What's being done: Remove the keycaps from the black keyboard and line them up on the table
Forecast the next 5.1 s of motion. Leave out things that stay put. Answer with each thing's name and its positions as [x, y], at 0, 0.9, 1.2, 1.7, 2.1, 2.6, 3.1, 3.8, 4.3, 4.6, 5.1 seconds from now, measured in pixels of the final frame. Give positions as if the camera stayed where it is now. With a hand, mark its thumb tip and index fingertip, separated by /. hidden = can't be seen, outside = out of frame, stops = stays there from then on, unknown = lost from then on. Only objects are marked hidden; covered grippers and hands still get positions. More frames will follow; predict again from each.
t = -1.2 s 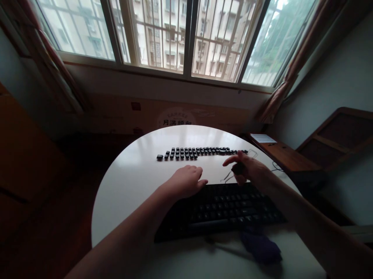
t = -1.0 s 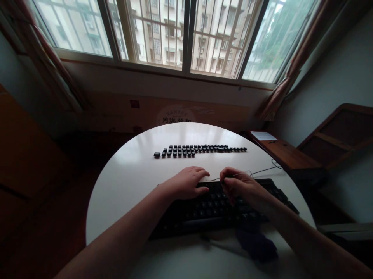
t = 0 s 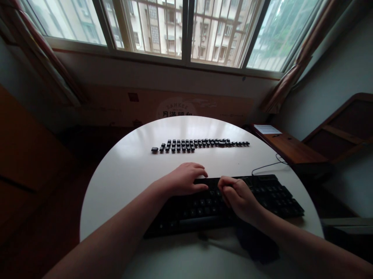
wire keycap puller: [226, 190] [223, 180] [222, 177] [223, 166] [223, 157] [224, 146] [234, 174] [229, 188] [238, 193] [239, 184] [222, 179]
black keycap: hidden [212, 173] [210, 169] [197, 147] [196, 150] stops
black keycap: hidden hidden hidden hidden hidden hidden hidden hidden [213, 181] [210, 174] [209, 172]
left hand: [207, 188]/[209, 181] [213, 178]/[210, 181] [212, 172]/[208, 177] [203, 169]/[190, 182] [204, 169]/[191, 182] [203, 179]/[191, 183] [205, 188]/[197, 180] [205, 188]/[196, 181] [217, 184]/[210, 188] [210, 177]/[208, 182] [210, 177]/[210, 181]
right hand: [224, 189]/[224, 195] [222, 180]/[211, 173] [214, 174]/[209, 169] [200, 149]/[199, 148] [198, 150]/[197, 149] [229, 133]/[213, 146] [222, 169]/[226, 183] [222, 180]/[226, 194] [236, 188]/[230, 199] [231, 184]/[230, 191] [213, 179]/[207, 176]

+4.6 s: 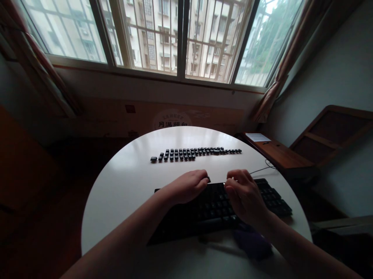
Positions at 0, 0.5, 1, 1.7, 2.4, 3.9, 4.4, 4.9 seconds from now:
wire keycap puller: [234, 187] [219, 184] hidden hidden [237, 186] [242, 183] [224, 187] [227, 171]
black keycap: [208, 180] [207, 177] [200, 155] [197, 158] stops
black keycap: hidden hidden hidden hidden hidden [211, 180] [213, 181] [204, 156]
left hand: [208, 182]/[207, 187] [208, 182]/[208, 186] [198, 180]/[190, 185] [199, 183]/[190, 187] [205, 192]/[198, 187] [214, 185]/[210, 189] [217, 186]/[216, 190] [204, 182]/[197, 186]
right hand: [228, 187]/[226, 194] [212, 183]/[205, 181] [202, 157]/[200, 156] [203, 151]/[201, 151] [230, 174]/[232, 187] [238, 183]/[230, 188] [217, 189]/[211, 184] [206, 157]/[204, 156]

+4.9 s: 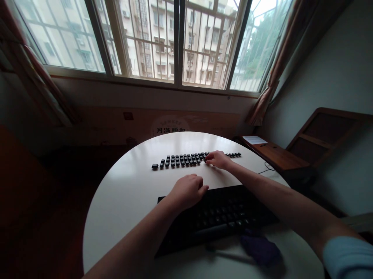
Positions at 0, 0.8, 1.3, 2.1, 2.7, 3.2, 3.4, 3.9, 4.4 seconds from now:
wire keycap puller: [230, 176] [232, 155] [249, 178] [240, 191] [249, 189] [251, 186] [237, 186] hidden hidden
black keycap: hidden hidden hidden hidden [227, 179] [222, 181] [224, 178] [210, 159] [206, 161]
left hand: [208, 188]/[201, 192] [208, 192]/[200, 195] [208, 193]/[203, 193] [216, 192]/[202, 192] [226, 185]/[221, 189] [223, 183]/[222, 187] [226, 183]/[225, 187] [215, 188]/[208, 191] [218, 193]/[209, 197]
right hand: [207, 162]/[205, 161] [228, 149]/[218, 150] [238, 181]/[239, 186] [232, 189]/[233, 198] [247, 188]/[240, 193] [246, 185]/[236, 183] [230, 187]/[222, 180] [212, 162]/[210, 160] [208, 162]/[205, 159]

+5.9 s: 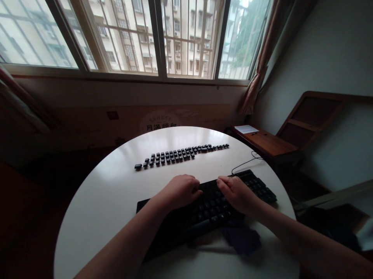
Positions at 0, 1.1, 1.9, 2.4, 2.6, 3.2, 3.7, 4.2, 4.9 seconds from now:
wire keycap puller: [226, 184] hidden hidden hidden hidden [238, 178] [232, 181] [243, 179] [229, 180]
black keycap: hidden [207, 181] [200, 155] [196, 155] stops
black keycap: hidden hidden hidden hidden hidden hidden hidden [230, 182] [203, 174]
left hand: [199, 193]/[194, 195] [208, 185]/[207, 189] [200, 180]/[193, 190] [200, 185]/[192, 192] [201, 184]/[192, 192] [200, 196]/[193, 196] [200, 196]/[193, 196] [200, 196]/[193, 195] [202, 176]/[203, 181]
right hand: [217, 181]/[225, 192] [217, 188]/[207, 184] [202, 157]/[201, 156] [198, 154]/[197, 155] [197, 150]/[198, 152] [229, 171]/[232, 181] [223, 180]/[227, 189] [239, 170]/[238, 180] [224, 176]/[211, 171]

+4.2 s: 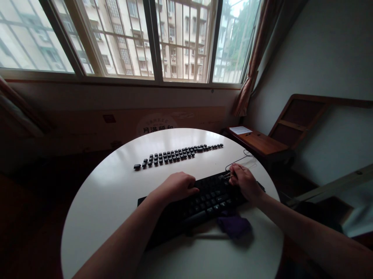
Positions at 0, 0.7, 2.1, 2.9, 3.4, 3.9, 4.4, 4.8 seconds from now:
wire keycap puller: [234, 174] [220, 173] hidden [233, 169] [231, 173] [226, 178] [226, 181] [237, 173]
black keycap: [223, 177] [199, 170] [197, 154] stops
left hand: [197, 191]/[190, 191] [198, 172]/[199, 177] [200, 184]/[190, 190] [211, 220]/[217, 192] [202, 220]/[213, 196] [205, 219]/[212, 197] [205, 220]/[212, 198] [214, 212]/[211, 193]
right hand: [231, 166]/[231, 176] [216, 170]/[204, 166] [200, 152]/[197, 151] [228, 165]/[225, 166] [226, 171]/[226, 174] [223, 177]/[222, 183] [223, 178]/[222, 183] [231, 170]/[231, 176]

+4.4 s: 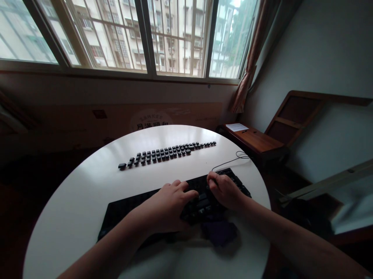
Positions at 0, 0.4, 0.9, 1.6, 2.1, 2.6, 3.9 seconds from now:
wire keycap puller: [213, 183] [225, 175] [219, 195] [206, 183] hidden hidden [220, 169]
black keycap: hidden [213, 180] [195, 182] [192, 178] [195, 150] [192, 152] [188, 154]
left hand: [187, 227]/[197, 201] [197, 218]/[196, 196] [199, 185]/[195, 191] [193, 178]/[198, 184] [191, 178]/[185, 193] [192, 180]/[185, 194] unknown
right hand: [211, 180]/[209, 186] [219, 172]/[218, 178] [213, 195]/[210, 201] [197, 183]/[189, 178] [196, 152]/[195, 151] [194, 150]/[192, 148] [213, 168]/[216, 177]

